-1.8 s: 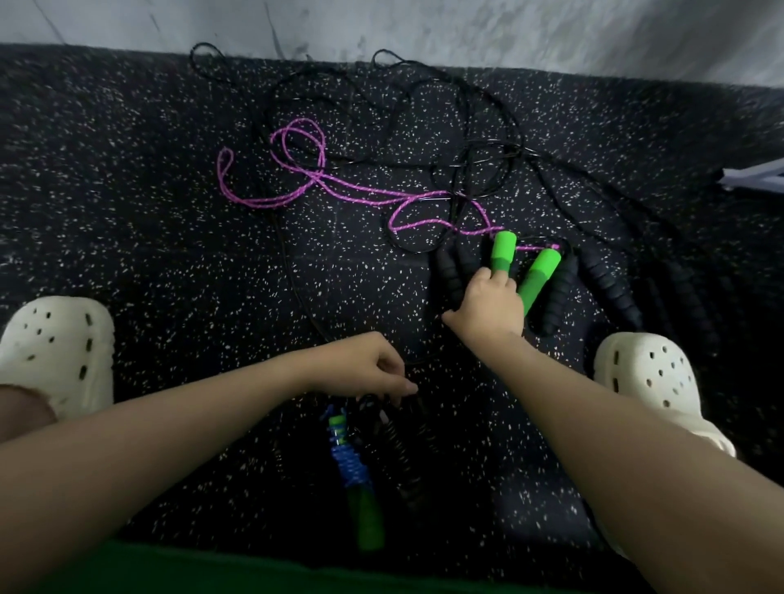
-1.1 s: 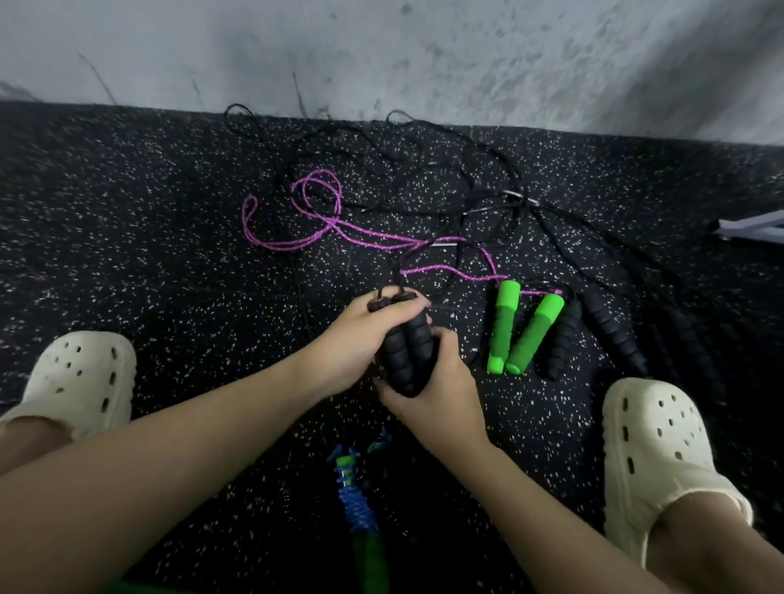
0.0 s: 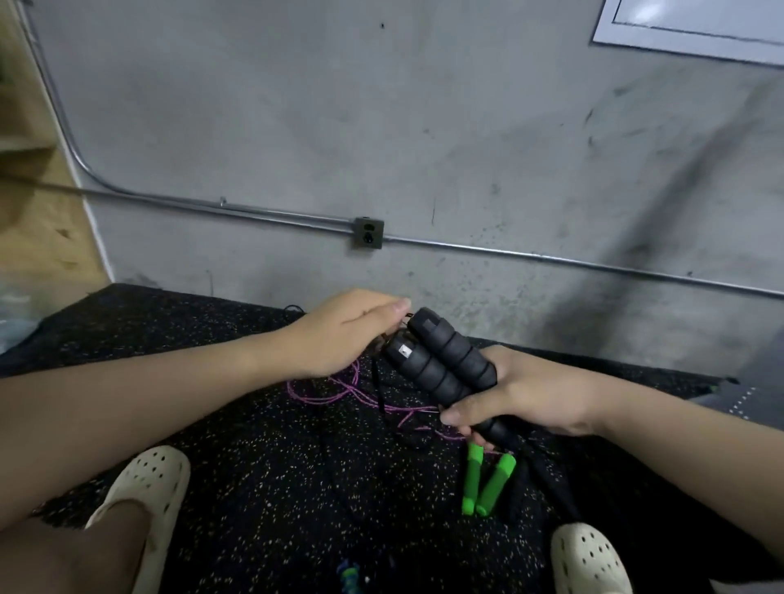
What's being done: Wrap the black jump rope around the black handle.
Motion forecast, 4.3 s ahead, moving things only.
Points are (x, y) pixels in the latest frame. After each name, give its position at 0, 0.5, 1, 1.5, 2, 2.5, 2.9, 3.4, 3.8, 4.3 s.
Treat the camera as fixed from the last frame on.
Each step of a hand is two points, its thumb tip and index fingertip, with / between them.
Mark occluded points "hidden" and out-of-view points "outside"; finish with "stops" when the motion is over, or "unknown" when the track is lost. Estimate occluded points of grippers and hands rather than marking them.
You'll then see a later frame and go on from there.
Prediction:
black jump rope with foam handles: (451, 372) (442, 298) (414, 293) (432, 305) (462, 335) (432, 370) (379, 408) (456, 269) (436, 287) (401, 302)
left hand: (411, 299)/(382, 341) (354, 225)/(357, 259) (384, 315)/(408, 289) (409, 349)/(410, 361) (394, 352)/(363, 362) (400, 328)/(374, 343) (395, 308)/(370, 332) (407, 295)/(400, 321) (432, 303)/(393, 330) (420, 302)/(409, 329)
right hand: (444, 425)/(454, 420) (430, 337)/(412, 319) (379, 318)/(379, 308) (399, 331)/(402, 319) (454, 364)/(462, 366) (448, 414)/(453, 412) (382, 445)/(408, 423) (428, 314)/(427, 304) (412, 321)/(425, 325) (382, 354)/(384, 329)

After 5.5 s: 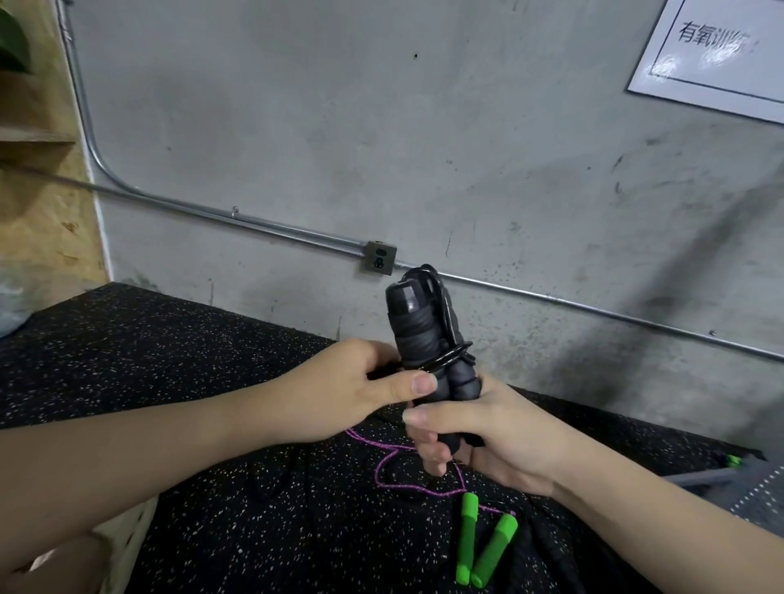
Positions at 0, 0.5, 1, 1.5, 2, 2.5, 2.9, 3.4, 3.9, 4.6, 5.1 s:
black jump rope with foam handles: (439, 359) (453, 334) (424, 333) (442, 350) (435, 346) (437, 352) (443, 348) (442, 353) (453, 351) (430, 358) (463, 365)
left hand: (442, 376)/(427, 394) (448, 349)/(381, 371) (457, 348)/(403, 376) (446, 370)/(366, 381) (458, 372)/(401, 387) (434, 343)/(388, 380) (441, 363)/(372, 386) (450, 378)/(406, 391) (446, 354)/(424, 373) (468, 381)/(440, 390) (482, 389)/(449, 404)
right hand: (405, 421)/(415, 414) (414, 369)/(432, 391) (393, 391)/(397, 392) (404, 406)/(411, 399) (415, 401)/(402, 380) (421, 404)/(395, 398) (419, 399)/(430, 393) (415, 391)/(407, 395) (420, 422)/(424, 421) (413, 422)/(424, 401) (436, 441)/(455, 431)

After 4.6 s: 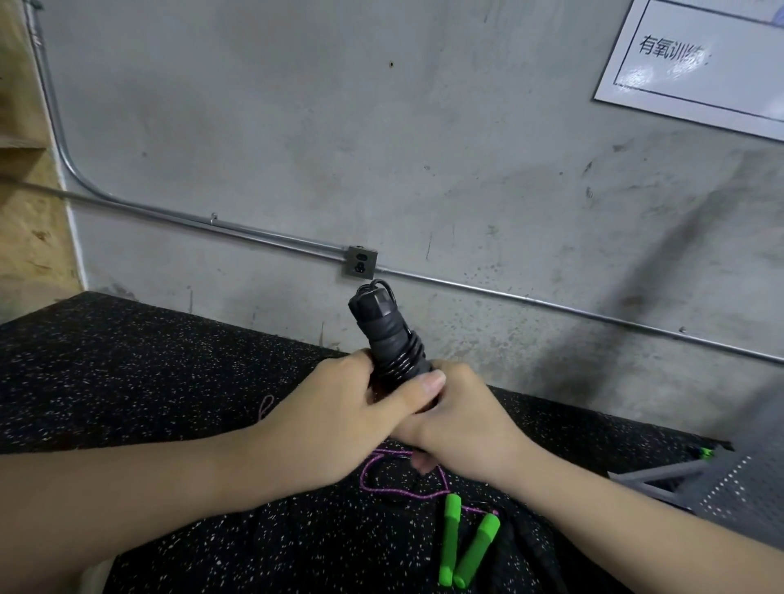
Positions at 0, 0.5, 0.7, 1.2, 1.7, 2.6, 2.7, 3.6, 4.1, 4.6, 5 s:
black jump rope with foam handles: (399, 358) (428, 362) (440, 349) (423, 372) (409, 382) (429, 376) (424, 375) (422, 360) (410, 373) (408, 376) (411, 365)
left hand: (432, 378)/(409, 389) (444, 385)/(419, 403) (440, 378)/(372, 408) (442, 386)/(390, 423) (411, 362)/(350, 420) (420, 385)/(377, 408) (421, 386)/(389, 406) (416, 383)/(350, 404) (424, 404)/(365, 424) (422, 385)/(400, 413) (419, 395)/(392, 395)
right hand: (384, 421)/(395, 401) (401, 437)/(419, 427) (414, 416)/(426, 417) (401, 413)/(403, 418) (400, 450)/(389, 447) (398, 430)/(401, 416) (401, 427)/(399, 415) (398, 421)/(416, 417) (407, 410)/(421, 415) (405, 428)/(386, 433) (398, 425)/(401, 416)

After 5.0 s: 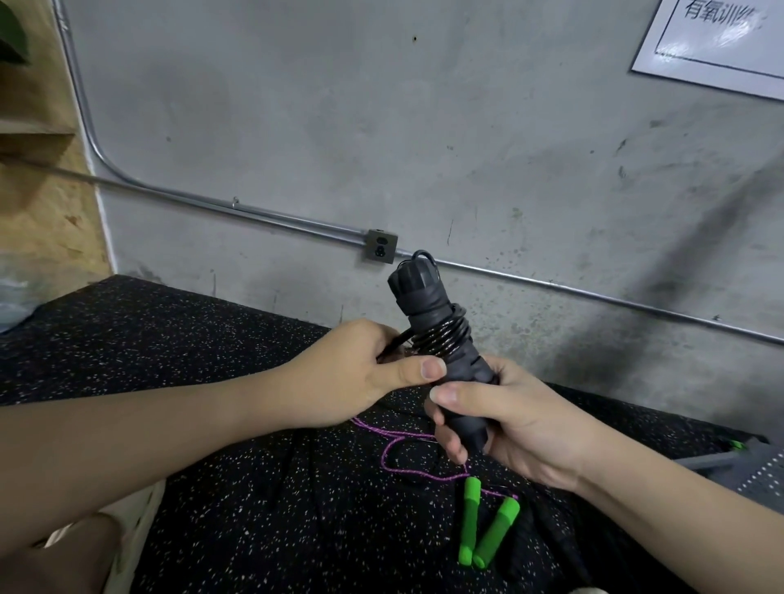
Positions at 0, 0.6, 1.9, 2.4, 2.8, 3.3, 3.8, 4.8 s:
black jump rope with foam handles: (443, 343) (438, 358) (466, 342) (455, 357) (440, 370) (463, 379) (447, 348) (437, 349)
left hand: (454, 372)/(420, 375) (448, 379)/(448, 396) (486, 361)/(479, 354) (473, 369)/(431, 402) (471, 391)/(457, 390) (469, 400)/(480, 384) (450, 366)/(416, 386) (438, 326)/(375, 388)
right hand: (431, 402)/(434, 393) (429, 423)/(421, 419) (436, 403)/(415, 396) (433, 418)/(439, 412) (428, 432)/(430, 415) (438, 451)/(452, 435) (420, 397)/(423, 401) (408, 424)/(431, 416)

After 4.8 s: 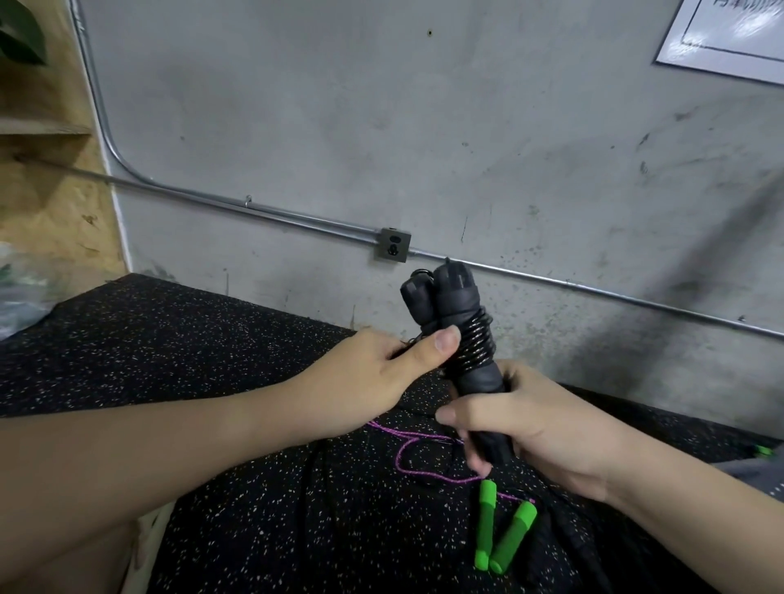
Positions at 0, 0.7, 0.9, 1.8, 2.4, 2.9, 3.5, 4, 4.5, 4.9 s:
black jump rope with foam handles: (466, 352) (490, 376) (494, 378) (489, 386) (496, 352) (477, 315) (494, 346) (480, 345) (481, 366) (480, 354)
left hand: (468, 328)/(399, 391) (503, 389)/(499, 416) (506, 415)/(451, 393) (488, 398)/(489, 399) (491, 370)/(432, 383) (508, 334)/(473, 325) (493, 356)/(405, 355) (510, 369)/(435, 370) (464, 347)/(457, 376) (477, 367)/(391, 371)
right hand: (436, 430)/(459, 421) (474, 464)/(450, 455) (470, 463)/(472, 454) (474, 455)/(449, 452) (456, 390)/(484, 416) (435, 375)/(440, 353) (448, 407)/(452, 384) (451, 392)/(460, 386) (446, 443)/(430, 416) (446, 400)/(482, 408)

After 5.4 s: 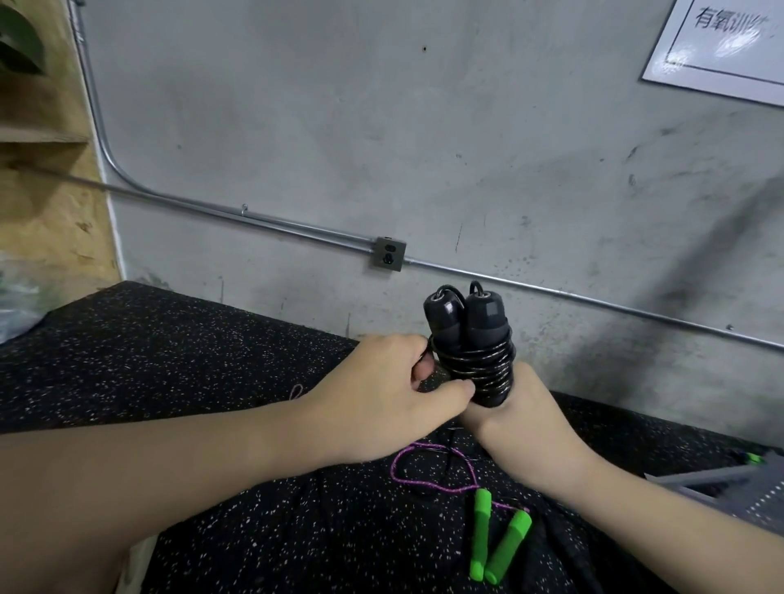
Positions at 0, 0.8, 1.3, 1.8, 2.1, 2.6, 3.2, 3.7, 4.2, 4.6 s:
black jump rope with foam handles: (475, 360) (472, 373) (458, 356) (472, 372) (475, 363) (469, 366) (498, 378) (469, 374) (480, 394) (495, 355)
left hand: (483, 384)/(419, 386) (486, 384)/(451, 381) (455, 359)/(420, 386) (459, 360)/(457, 375) (461, 383)/(390, 398) (490, 376)/(452, 396) (480, 367)/(402, 391) (469, 388)/(405, 394) (466, 354)/(451, 391) (467, 349)/(388, 368)
right hand: (459, 402)/(469, 407) (444, 430)/(441, 421) (428, 402)/(442, 389) (444, 435)/(430, 427) (451, 420)/(486, 434) (446, 408)/(450, 415) (473, 455)/(472, 442) (445, 431)/(460, 419) (455, 453)/(438, 447) (461, 414)/(473, 416)

